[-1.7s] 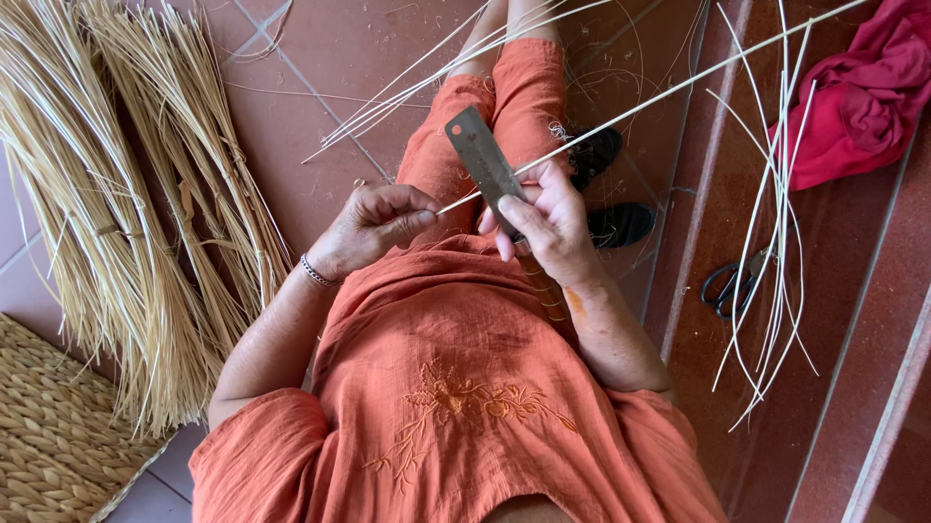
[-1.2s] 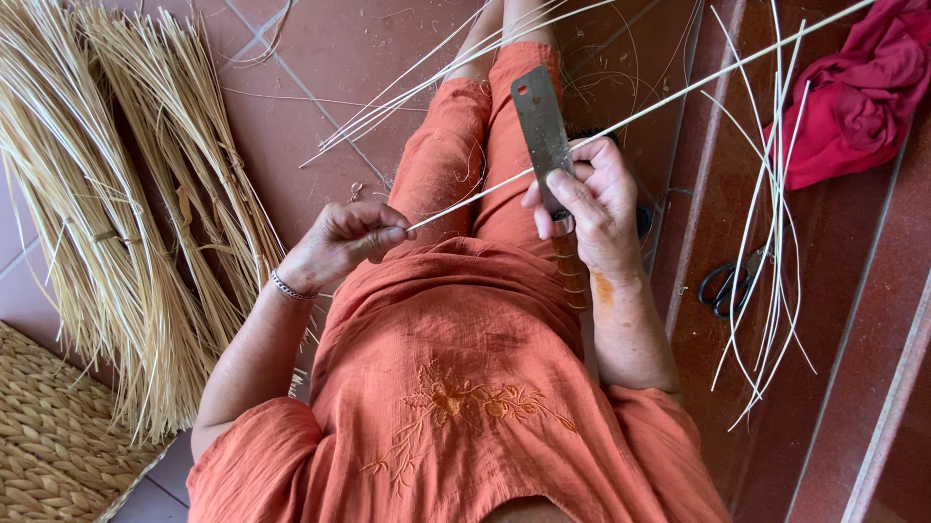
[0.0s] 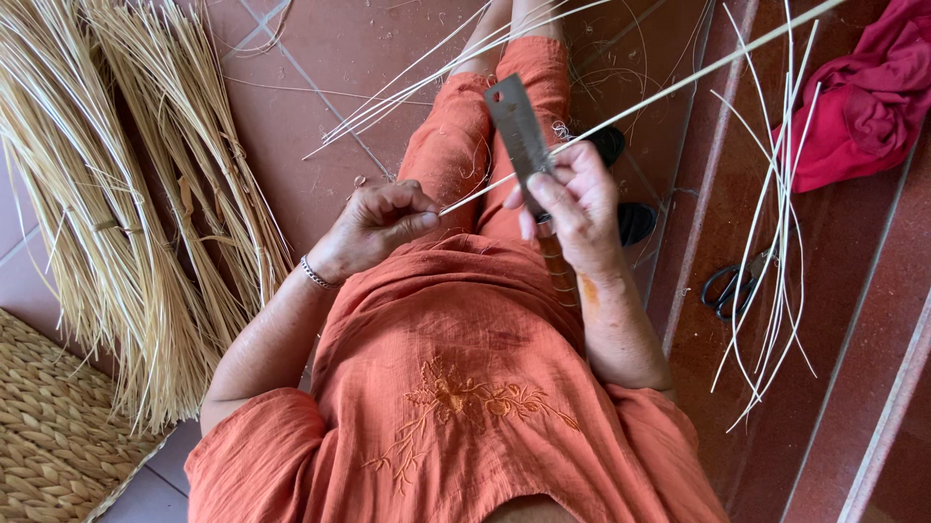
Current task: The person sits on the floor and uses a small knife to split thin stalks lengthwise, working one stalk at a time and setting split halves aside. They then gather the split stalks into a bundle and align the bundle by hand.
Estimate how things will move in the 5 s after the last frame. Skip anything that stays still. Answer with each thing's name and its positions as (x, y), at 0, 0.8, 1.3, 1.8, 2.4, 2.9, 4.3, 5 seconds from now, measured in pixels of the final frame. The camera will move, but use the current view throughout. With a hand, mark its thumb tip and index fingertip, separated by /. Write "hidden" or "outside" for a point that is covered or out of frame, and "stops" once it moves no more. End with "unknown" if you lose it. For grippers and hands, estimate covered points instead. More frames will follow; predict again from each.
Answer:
small cleaver-style knife with wooden handle: (534, 177) (613, 145) (557, 155) (518, 178) (566, 155) (598, 141) (707, 147) (581, 173)
long thin pale stalk: (626, 113) (666, 105) (582, 130) (551, 149) (528, 160) (498, 172) (395, 221) (426, 207)
left hand: (434, 222)/(437, 222) (398, 225)/(405, 223) (460, 194)/(462, 179) (465, 200)/(463, 196) (431, 215)/(431, 215) (411, 220)/(414, 218) (415, 219)/(418, 215) (420, 209)/(429, 199)
right hand: (537, 173)/(541, 165) (621, 135)/(626, 123) (557, 153)/(566, 134) (528, 177)/(531, 163) (573, 150)/(579, 141) (603, 133)/(608, 123) (724, 115)/(716, 101) (591, 169)/(593, 131)

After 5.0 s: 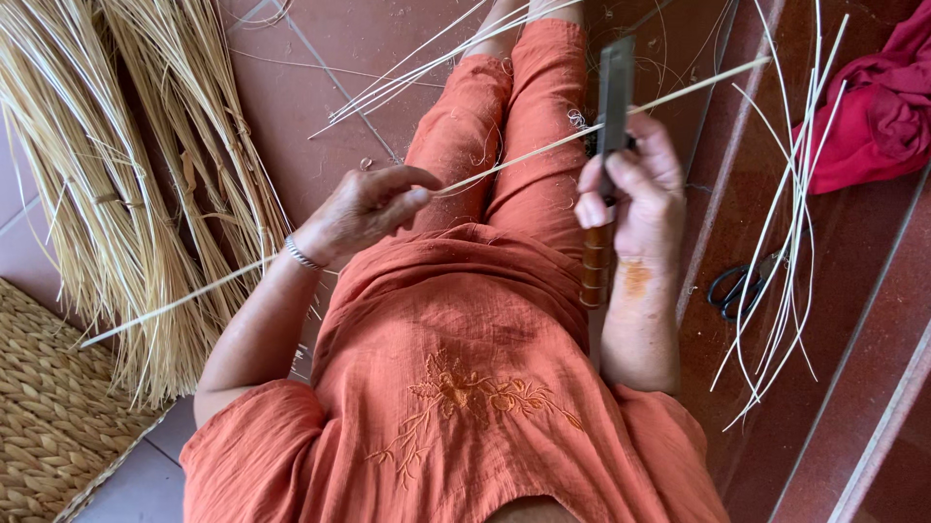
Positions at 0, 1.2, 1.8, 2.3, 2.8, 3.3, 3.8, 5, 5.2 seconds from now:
small cleaver-style knife with wooden handle: (608, 163) (756, 171) (641, 161) (589, 187) (642, 197) (733, 166) (786, 192) (559, 179) (586, 175)
long thin pale stalk: (433, 195) (688, 139) (625, 83) (623, 169) (646, 189) (622, 163) (661, 157) (685, 95) (672, 101)
left hand: (426, 196)/(436, 185) (493, 186)/(493, 189) (483, 144)/(485, 151) (462, 117)/(455, 92) (510, 168)/(525, 113) (452, 208)/(456, 212) (345, 165)/(329, 166) (506, 187)/(514, 178) (505, 192)/(509, 184)
right hand: (620, 158)/(625, 115) (779, 175)/(802, 104) (652, 169)/(637, 88) (600, 183)/(575, 143) (652, 197)/(618, 179) (752, 160)/(729, 112) (820, 170)/(804, 134) (565, 178)/(563, 161) (592, 169)/(591, 147)

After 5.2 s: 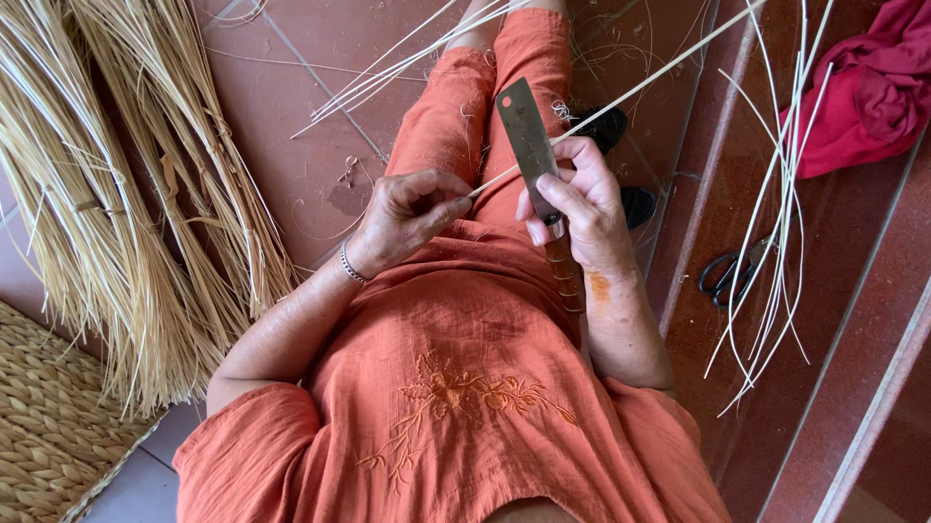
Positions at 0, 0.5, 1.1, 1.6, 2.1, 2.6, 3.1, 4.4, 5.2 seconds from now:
small cleaver-style knife with wooden handle: (541, 183) (492, 202) (528, 183) (542, 167) (493, 192) (571, 154) (484, 199) (485, 201) (517, 186)
long thin pale stalk: (618, 105) (618, 99) (623, 114) (559, 147) (524, 160) (524, 168) (503, 177) (407, 251) (396, 263)
left hand: (465, 204)/(469, 196) (466, 203)/(481, 190) (446, 221)/(450, 218) (437, 216)/(439, 208) (448, 216)/(450, 211) (425, 227)/(429, 225) (449, 218)/(455, 214) (449, 223)/(452, 220) (436, 238)/(442, 234)
right hand: (546, 177)/(544, 155) (501, 206)/(493, 177) (534, 182)/(538, 168) (549, 167)/(549, 156) (503, 190)/(503, 180) (573, 148)/(575, 139) (488, 200)/(490, 189) (496, 198)/(497, 189) (526, 185)/(529, 172)

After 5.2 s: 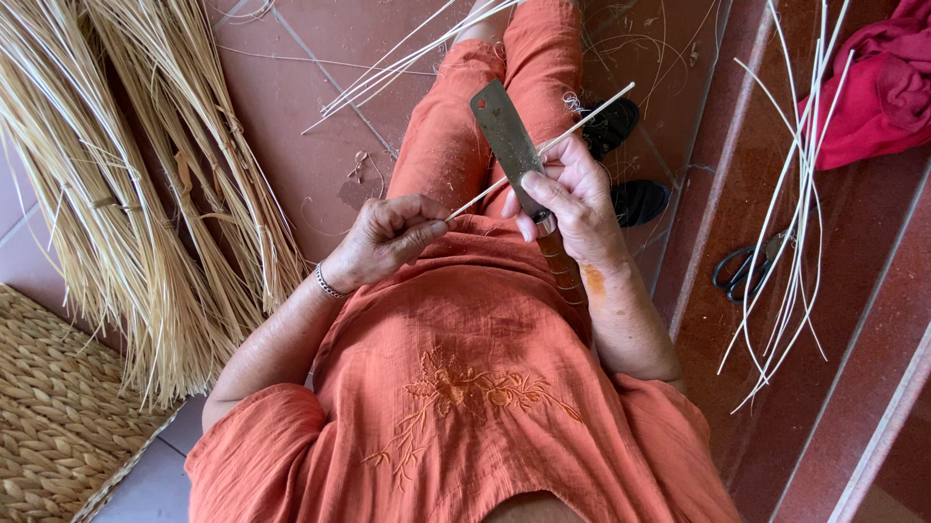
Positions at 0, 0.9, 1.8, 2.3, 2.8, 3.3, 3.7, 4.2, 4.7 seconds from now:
small cleaver-style knife with wooden handle: (524, 174) (559, 184) (569, 180) (519, 214) (549, 188) (623, 163) (516, 205) (588, 170) (532, 186)
long thin pale stalk: (400, 253) (387, 248) (409, 244) (404, 258) (400, 267) (392, 263) (421, 234) (552, 163) (569, 153)
left hand: (441, 228)/(446, 224) (426, 216)/(433, 217) (446, 223)/(448, 222) (452, 232)/(453, 234) (440, 245)/(445, 249) (426, 253)/(434, 253) (457, 221)/(463, 218) (433, 228)/(440, 223) (436, 232)/(444, 229)
right hand: (532, 172)/(536, 159) (573, 186)/(569, 137) (581, 177)/(587, 147) (524, 211)/(514, 185) (556, 187)/(558, 178) (644, 144)/(648, 129) (524, 205)/(516, 183) (596, 167)/(592, 146) (538, 184)/(540, 175)

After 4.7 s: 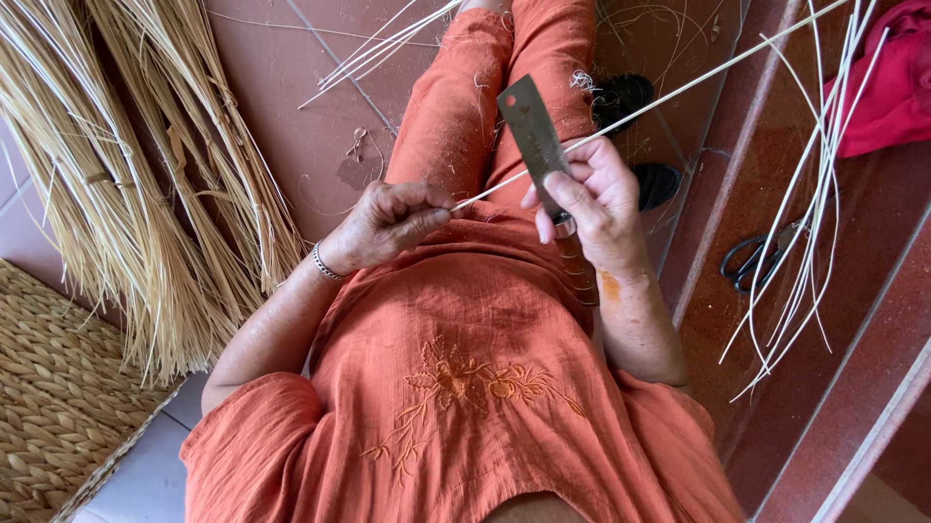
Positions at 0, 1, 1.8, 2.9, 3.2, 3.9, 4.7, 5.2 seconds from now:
small cleaver-style knife with wooden handle: (548, 174) (608, 154) (510, 185) (515, 176) (527, 170) (506, 177) (552, 152) (580, 141)
long thin pale stalk: (589, 139) (612, 139) (545, 143) (550, 140) (552, 139) (525, 146) (528, 157) (527, 162)
left hand: (444, 218)/(451, 214) (414, 226)/(424, 221) (459, 197)/(464, 191) (454, 210)/(464, 207) (449, 212)/(459, 211) (463, 207)/(471, 198) (443, 219)/(451, 218) (434, 226)/(442, 227)
right hand: (555, 173)/(557, 162) (620, 149)/(624, 136) (523, 184)/(515, 164) (524, 180)/(524, 169) (533, 173)/(535, 162) (512, 178)/(514, 161) (562, 148)/(568, 135) (585, 139)/(591, 127)

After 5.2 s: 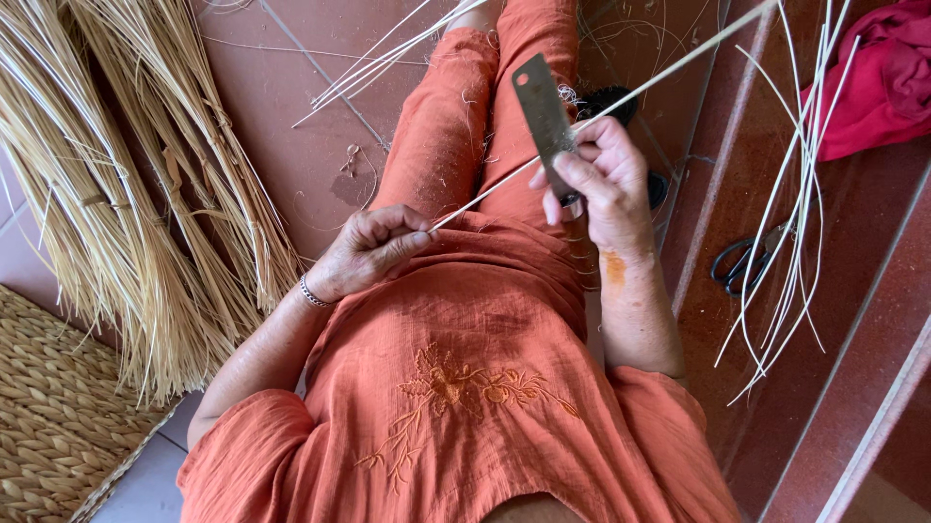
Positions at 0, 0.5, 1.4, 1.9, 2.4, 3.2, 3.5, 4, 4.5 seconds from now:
small cleaver-style knife with wooden handle: (557, 157) (570, 155) (471, 199) (534, 163) (559, 151) (570, 145) (488, 185) (540, 161) (547, 185)
long thin pale stalk: (509, 177) (509, 181) (495, 167) (507, 174) (503, 174) (425, 217) (394, 254) (368, 264) (364, 256)
left hand: (424, 239)/(431, 240) (410, 249)/(419, 246) (445, 213)/(452, 207) (429, 233)/(430, 232) (401, 244)/(407, 241) (398, 241)/(405, 226) (445, 218)/(451, 215) (425, 233)/(425, 231) (430, 210)/(432, 213)
right hand: (561, 155)/(566, 143) (580, 147)/(582, 136) (477, 199)/(479, 182) (538, 164)/(544, 153) (569, 145)/(572, 136) (574, 142)/(581, 133) (497, 189)/(500, 180) (550, 158)/(554, 145) (556, 170)/(543, 140)

